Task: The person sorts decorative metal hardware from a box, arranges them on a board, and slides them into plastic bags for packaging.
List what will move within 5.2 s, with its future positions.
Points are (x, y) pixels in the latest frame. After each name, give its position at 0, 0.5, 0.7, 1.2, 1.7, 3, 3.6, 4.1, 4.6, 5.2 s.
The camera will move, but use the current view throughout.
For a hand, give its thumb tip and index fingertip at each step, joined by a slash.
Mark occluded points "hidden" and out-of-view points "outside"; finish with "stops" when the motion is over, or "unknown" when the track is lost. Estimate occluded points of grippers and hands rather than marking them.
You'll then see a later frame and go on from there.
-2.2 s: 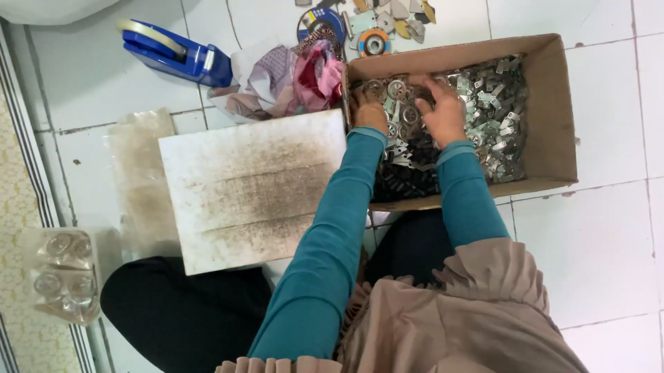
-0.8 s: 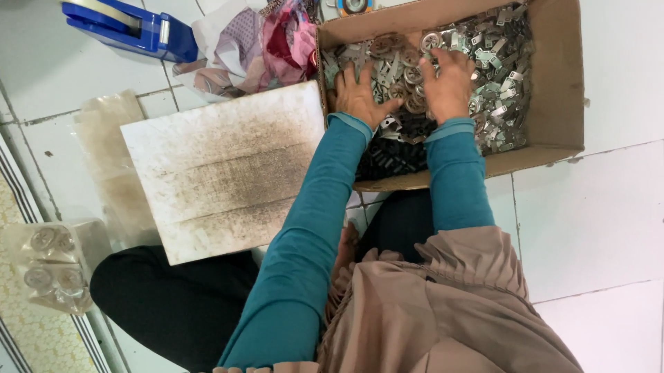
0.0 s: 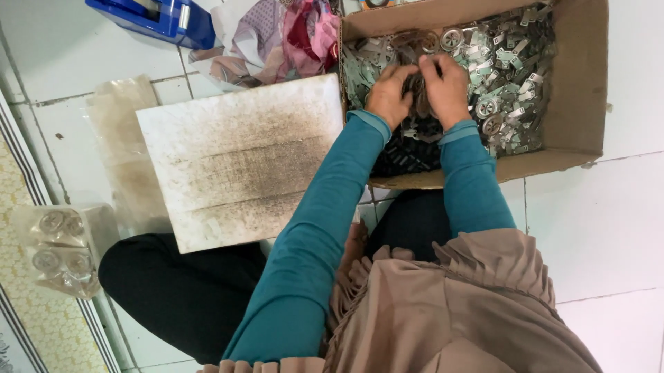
left hand: (406, 94)/(417, 68) (408, 100)/(392, 59) (405, 102)/(396, 69) (411, 109)/(396, 74) (415, 91)/(421, 58) (399, 97)/(380, 72) (410, 93)/(423, 73) (405, 104)/(395, 70) (419, 86)/(427, 65) (411, 108)/(402, 68)
right hand: (423, 57)/(424, 69) (407, 54)/(429, 31) (406, 73)/(401, 50) (433, 68)/(447, 57) (443, 57)/(432, 55) (445, 82)/(446, 69) (434, 81)/(428, 67) (440, 89)/(437, 63) (433, 77)/(430, 67) (424, 79)/(440, 60)

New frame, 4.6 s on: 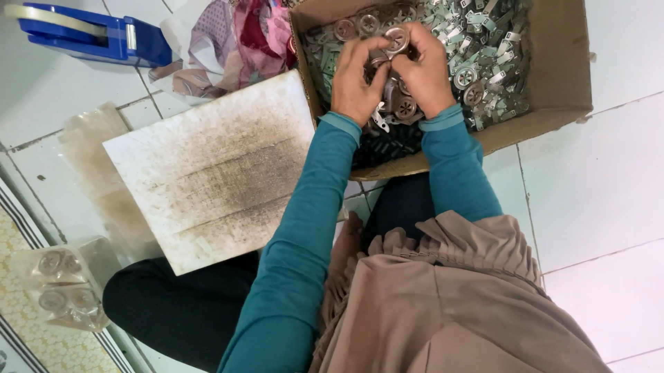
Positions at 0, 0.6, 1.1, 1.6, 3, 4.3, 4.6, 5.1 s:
round copper metal ornament: hidden hidden hidden hidden hidden hidden (376, 41) (221, 166)
left hand: (383, 67)/(386, 44) (384, 90)/(367, 49) (383, 78)/(390, 40) (380, 89)/(371, 58) (194, 160)/(191, 162) (376, 55)/(367, 49) (368, 49)/(363, 51) (210, 180)/(203, 179)
right hand: (396, 55)/(389, 45) (392, 57)/(407, 34) (395, 37)/(389, 27) (388, 60)/(396, 50) (199, 145)/(206, 136) (377, 51)/(379, 42) (375, 45)/(381, 33) (221, 172)/(223, 164)

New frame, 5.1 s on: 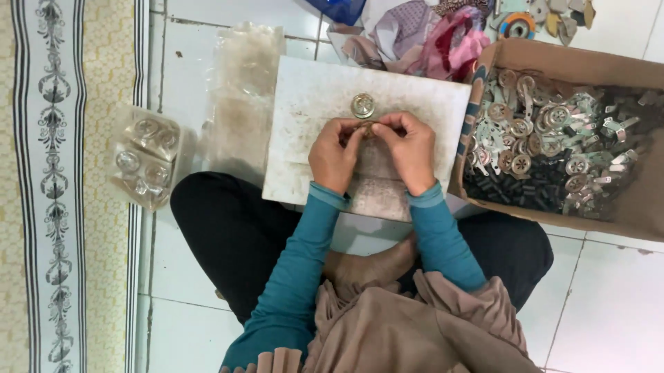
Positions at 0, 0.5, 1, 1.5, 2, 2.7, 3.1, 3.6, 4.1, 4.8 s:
round silver metal ornament: hidden hidden hidden hidden (535, 91) (352, 140) stops
left hand: (364, 128)/(357, 124) (353, 126)/(343, 108) (529, 104)/(545, 97) (487, 109)/(494, 102) (530, 98)/(538, 85) (352, 144)/(343, 135) (399, 131)/(400, 116) (484, 112)/(475, 100) (518, 113)/(531, 95) (354, 84)/(358, 74)
right hand: (372, 127)/(378, 121) (359, 121)/(371, 117) (548, 93)/(558, 99) (509, 115)/(515, 109) (547, 95)/(548, 98) (354, 138)/(366, 135) (408, 123)/(415, 116) (506, 129)/(502, 119) (527, 111)/(529, 108) (366, 82)/(369, 80)

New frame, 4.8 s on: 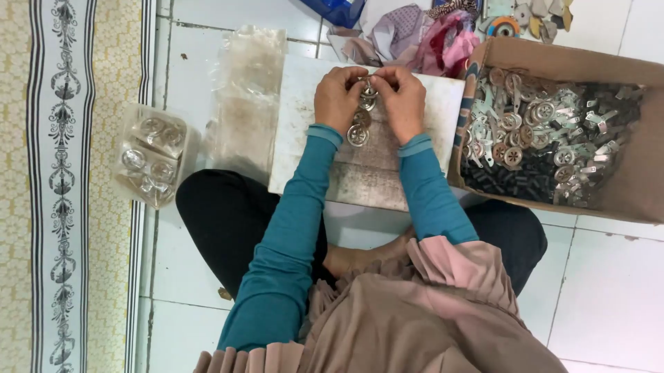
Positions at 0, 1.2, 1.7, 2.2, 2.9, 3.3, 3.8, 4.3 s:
round bronze metal ornament: hidden hidden (530, 137) (360, 151) (351, 152) stops
left hand: (361, 82)/(365, 72) (485, 155)/(493, 142) (529, 140)/(528, 136) (358, 160)/(352, 153) (415, 137)/(424, 124) (518, 154)/(533, 137) (523, 131)/(510, 129) (531, 123)/(521, 125)
right hand: (374, 79)/(376, 77) (493, 158)/(506, 141) (524, 137)/(538, 132) (364, 154)/(368, 147) (418, 133)/(424, 128) (531, 146)/(545, 136) (524, 130)/(535, 118) (539, 118)/(543, 116)

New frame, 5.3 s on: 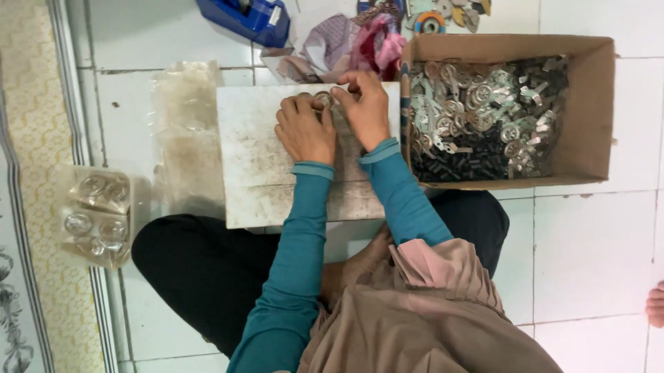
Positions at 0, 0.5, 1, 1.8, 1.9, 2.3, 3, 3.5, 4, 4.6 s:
round silver metal ornament: hidden (480, 121) (458, 120) (385, 109) (349, 123) (324, 122) (322, 127) stops
round silver metal ornament: hidden hidden hidden hidden hidden hidden hidden (456, 114) (460, 110) (385, 126)
left hand: (326, 109)/(315, 111) (466, 131)/(468, 114) (450, 123)/(460, 111) (377, 117)/(377, 104) (344, 126)/(343, 114) (315, 128)/(312, 116) (463, 116)/(476, 102) (453, 122)/(450, 113) (459, 110)/(456, 106) (383, 131)/(380, 124)
right hand: (334, 90)/(342, 82) (489, 106)/(496, 98) (454, 126)/(466, 108) (383, 113)/(391, 99) (350, 121)/(356, 108) (321, 122)/(326, 109) (473, 105)/(485, 99) (456, 118)/(465, 109) (474, 109)/(474, 101) (392, 123)/(395, 112)

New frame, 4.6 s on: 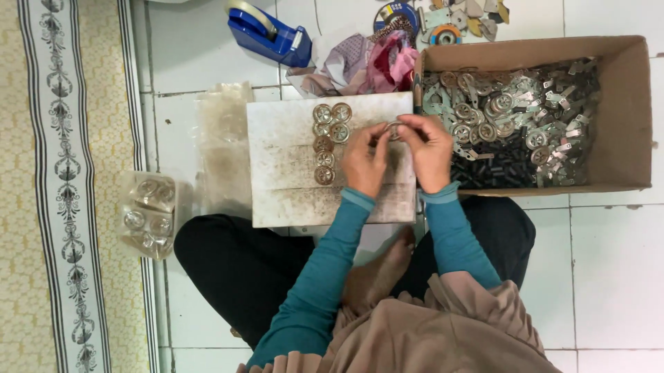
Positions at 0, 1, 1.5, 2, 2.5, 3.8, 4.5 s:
round silver metal ornament: (394, 130) (337, 150) stops
left hand: (388, 133)/(385, 126) (446, 123)/(453, 113) (475, 137)/(476, 124) (480, 132)/(481, 124) (476, 121)/(473, 120) (386, 85)/(385, 67) (382, 45)/(380, 39)
right hand: (398, 126)/(400, 115) (449, 111)/(453, 100) (481, 138)/(484, 133) (480, 133)/(493, 127) (483, 121)/(495, 115) (394, 72)/(392, 59) (398, 48)/(396, 42)

